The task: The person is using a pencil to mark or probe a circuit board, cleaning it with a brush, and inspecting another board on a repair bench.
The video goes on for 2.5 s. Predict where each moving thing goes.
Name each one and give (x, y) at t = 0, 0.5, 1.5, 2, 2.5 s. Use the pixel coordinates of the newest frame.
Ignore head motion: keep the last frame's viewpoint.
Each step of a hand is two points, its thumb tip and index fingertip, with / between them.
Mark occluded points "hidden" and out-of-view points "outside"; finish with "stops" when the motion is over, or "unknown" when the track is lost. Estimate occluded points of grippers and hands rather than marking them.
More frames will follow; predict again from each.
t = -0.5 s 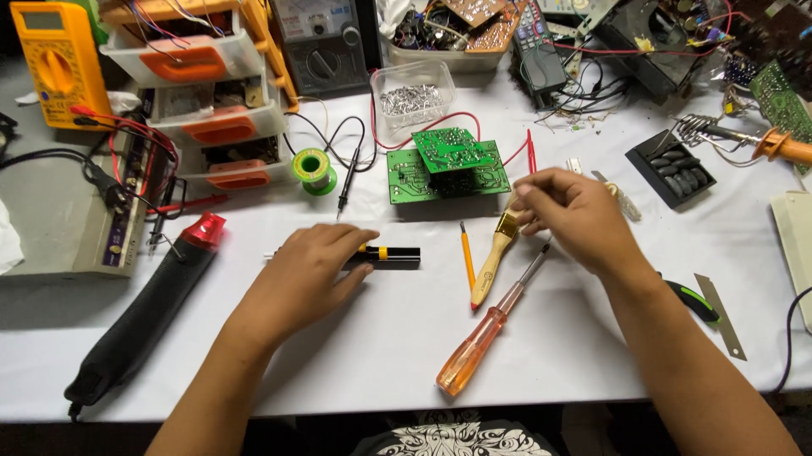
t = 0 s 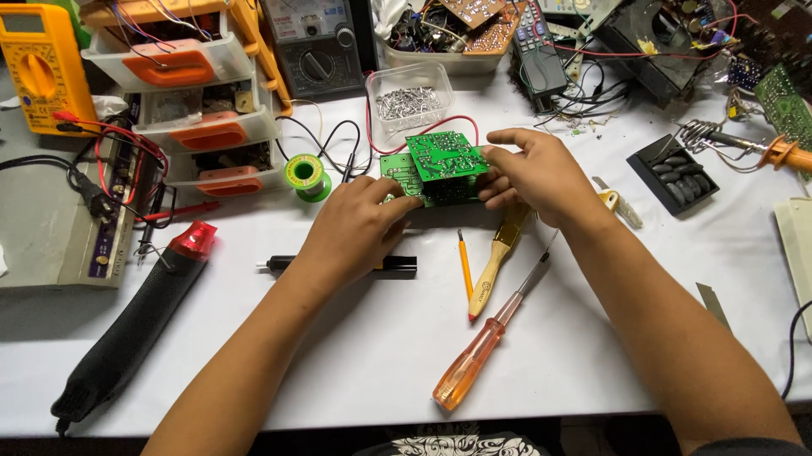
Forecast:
small dark green circuit board: (448, 156) (449, 150) (445, 179) (444, 181) (450, 178)
large light green circuit board: (438, 181) (435, 172) (433, 146) stops
left hand: (401, 220)/(415, 204) (402, 206)/(410, 198) (393, 187)/(398, 178) (377, 229)/(387, 201) (363, 231)/(379, 176)
right hand: (484, 151)/(487, 142) (482, 167)/(485, 132) (474, 200)/(476, 163) (477, 202)/(478, 159) (610, 214)/(624, 228)

